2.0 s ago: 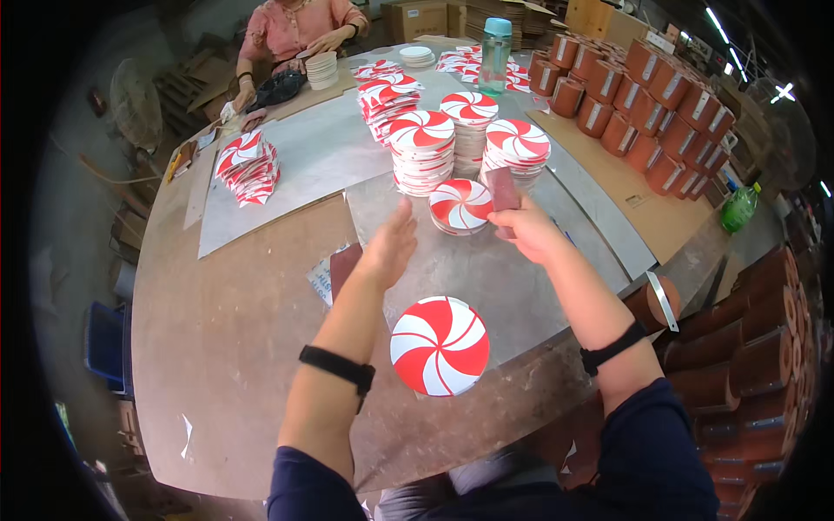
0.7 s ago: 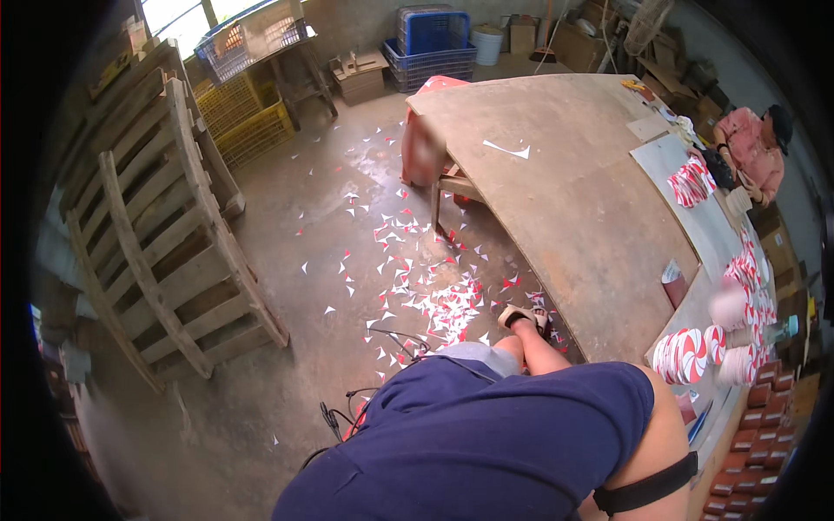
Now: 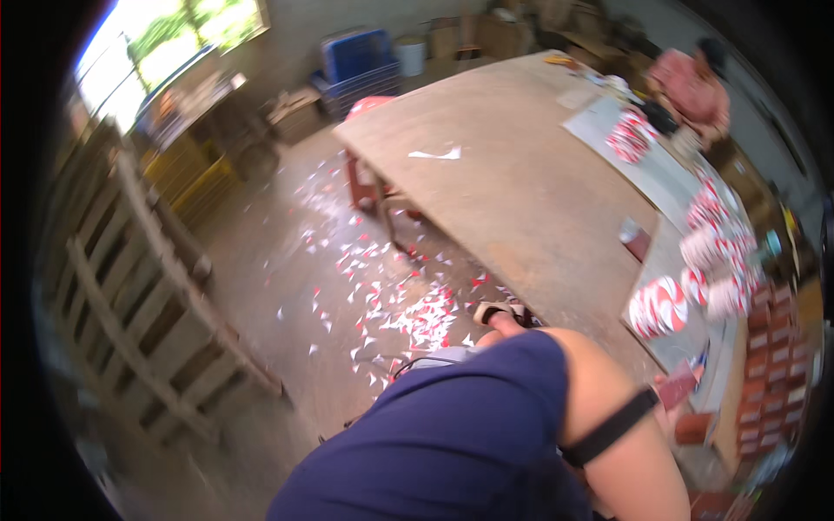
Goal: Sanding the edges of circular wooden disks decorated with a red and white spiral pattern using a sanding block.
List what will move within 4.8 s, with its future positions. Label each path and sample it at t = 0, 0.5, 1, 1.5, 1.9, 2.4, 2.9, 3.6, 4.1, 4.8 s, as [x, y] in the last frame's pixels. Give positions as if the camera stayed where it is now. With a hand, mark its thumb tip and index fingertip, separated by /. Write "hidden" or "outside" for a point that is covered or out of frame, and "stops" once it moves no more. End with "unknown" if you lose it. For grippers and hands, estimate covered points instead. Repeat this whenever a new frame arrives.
folded maroon sandpaper: [675, 389] [633, 381] [615, 405] [617, 405] [619, 401] [613, 396] [627, 390] [687, 344] [675, 327] [662, 324]
right hand: [645, 394]/[673, 365] [616, 395]/[630, 376] [596, 417]/[610, 396] [597, 421]/[610, 397] [597, 416]/[605, 402] [595, 406]/[600, 399] [609, 398]/[613, 393] [671, 349]/[682, 335] [659, 338]/[670, 320] [648, 334]/[671, 314]

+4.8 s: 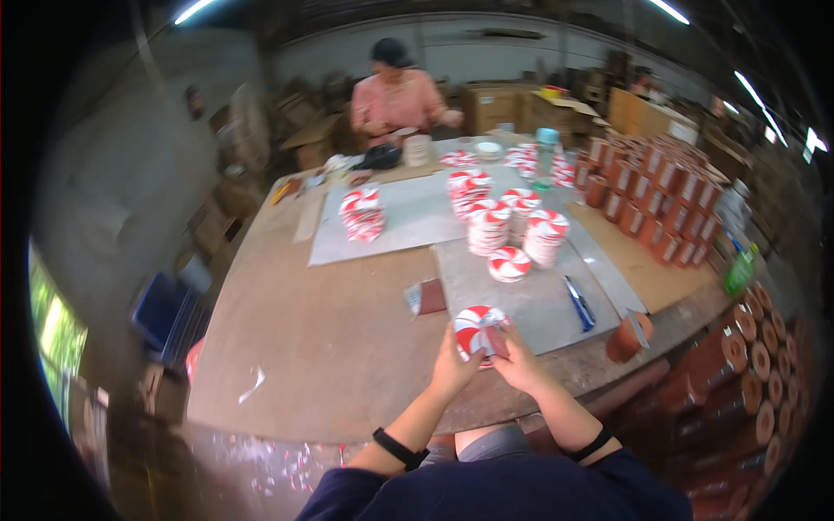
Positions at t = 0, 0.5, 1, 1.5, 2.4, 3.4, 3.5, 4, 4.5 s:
folded maroon sandpaper: [494, 340] [496, 336] [501, 347] [478, 370] [474, 365] [492, 365] [470, 399] [478, 372] [487, 376]
red and white spiral disk: [477, 332] [467, 331] [402, 352] [422, 380] [426, 381] [433, 394] [432, 393] [427, 377] [428, 373]
left hand: [481, 352]/[454, 325] [463, 343]/[457, 325] [393, 365]/[398, 345] [415, 381]/[426, 368] [418, 386]/[428, 371] [424, 394]/[431, 372] [426, 396]/[434, 374] [419, 380]/[432, 366] [421, 377]/[428, 362]
right hand: [492, 359]/[493, 326] [485, 358]/[487, 329] [494, 363]/[490, 355] [480, 394]/[468, 375] [484, 388]/[461, 365] [494, 389]/[476, 367] [488, 402]/[465, 386] [492, 392]/[469, 370] [495, 390]/[475, 372]

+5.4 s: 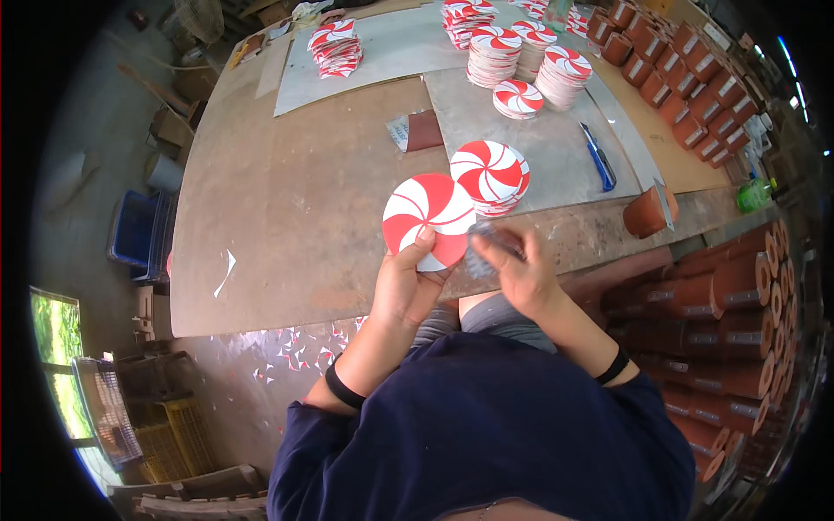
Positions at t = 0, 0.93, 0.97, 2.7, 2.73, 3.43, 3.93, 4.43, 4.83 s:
folded maroon sandpaper: [489, 246] [536, 222] [532, 239] [544, 185] [550, 183] [523, 206] [526, 223] [506, 254] [506, 258]
red and white spiral disk: [429, 221] [445, 233] [448, 236] [454, 206] [453, 207] [451, 212] [454, 226] [452, 243] [450, 252]
left hand: [424, 226]/[431, 210] [436, 240]/[445, 209] [439, 243]/[447, 210] [440, 209]/[448, 190] [440, 209]/[448, 190] [439, 215]/[449, 196] [438, 228]/[439, 208] [437, 232]/[447, 217] [439, 241]/[449, 224]
right hand: [498, 255]/[477, 237] [528, 245]/[512, 223] [525, 252]/[510, 233] [507, 221]/[510, 191] [513, 220]/[516, 188] [528, 234]/[510, 210] [532, 244]/[516, 218] [520, 257]/[495, 240] [509, 269]/[492, 246]

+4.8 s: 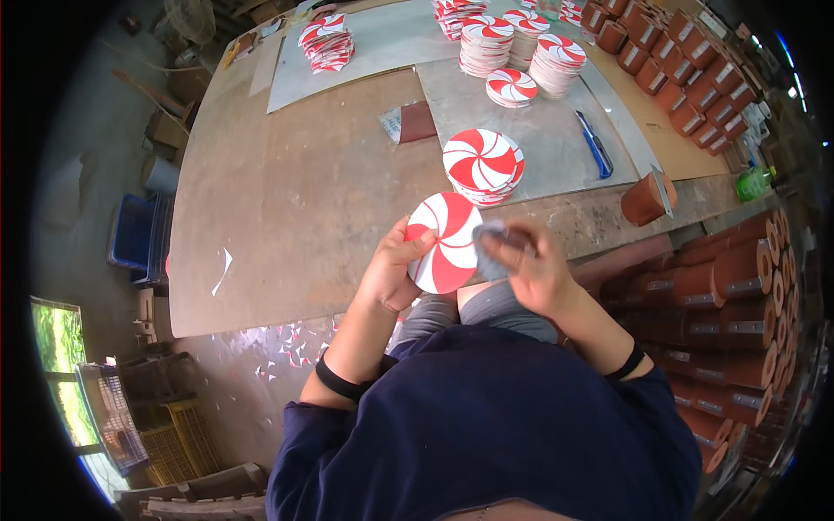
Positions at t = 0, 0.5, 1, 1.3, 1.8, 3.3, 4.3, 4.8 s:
folded maroon sandpaper: [499, 246] [523, 212] [491, 280] [521, 207] [503, 193] [502, 208] [493, 262] [509, 215]
red and white spiral disk: [443, 242] [442, 259] [441, 263] [440, 265] [449, 223] [439, 223] [443, 248] [436, 253]
left hand: [431, 231]/[442, 214] [429, 240]/[436, 215] [432, 247]/[431, 222] [433, 257]/[430, 230] [439, 224]/[444, 207] [432, 225]/[437, 205] [428, 231]/[434, 210] [429, 244]/[428, 213]
right hand: [503, 257]/[484, 235] [523, 238]/[504, 214] [509, 266]/[486, 253] [514, 243]/[506, 212] [487, 221]/[495, 178] [508, 239]/[490, 216] [507, 251]/[483, 236] [515, 239]/[498, 218]

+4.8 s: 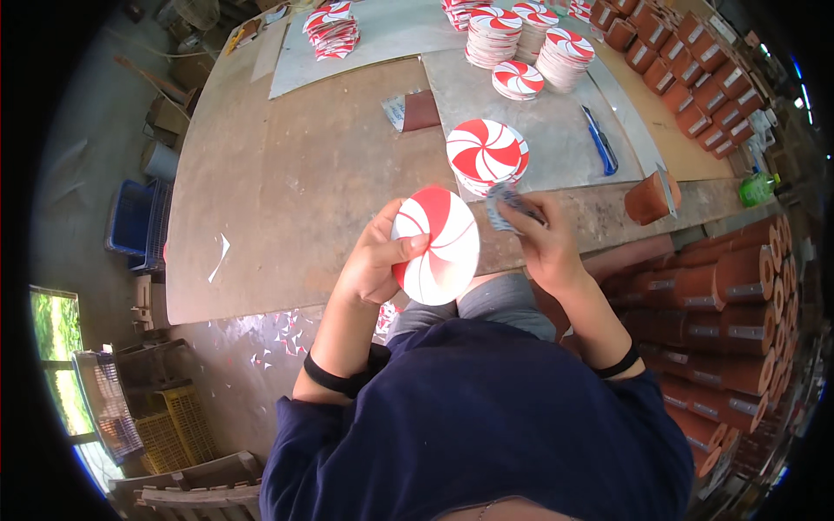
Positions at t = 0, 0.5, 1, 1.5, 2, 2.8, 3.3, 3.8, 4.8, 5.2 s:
folded maroon sandpaper: [511, 208] [511, 241] [519, 192] [485, 204] [512, 187] [500, 205] [497, 211] [514, 225] [508, 229] [508, 230]
red and white spiral disk: [435, 245] [441, 248] [440, 253] [435, 250] [452, 223] [444, 222] [442, 225] [414, 239] [409, 245] [400, 243]
left hand: [428, 235]/[429, 204] [435, 243]/[435, 206] [432, 243]/[437, 205] [431, 242]/[426, 214] [418, 215]/[432, 202] [436, 235]/[441, 206] [436, 237]/[440, 211] [415, 248]/[417, 226] [410, 258]/[415, 232] [395, 256]/[402, 237]
right hand: [517, 233]/[500, 211] [521, 241]/[500, 226] [508, 238]/[504, 194] [473, 245]/[474, 192] [486, 223]/[501, 175] [484, 234]/[501, 186] [478, 237]/[498, 188] [499, 245]/[509, 224] [498, 252]/[503, 242] [499, 250]/[505, 243]

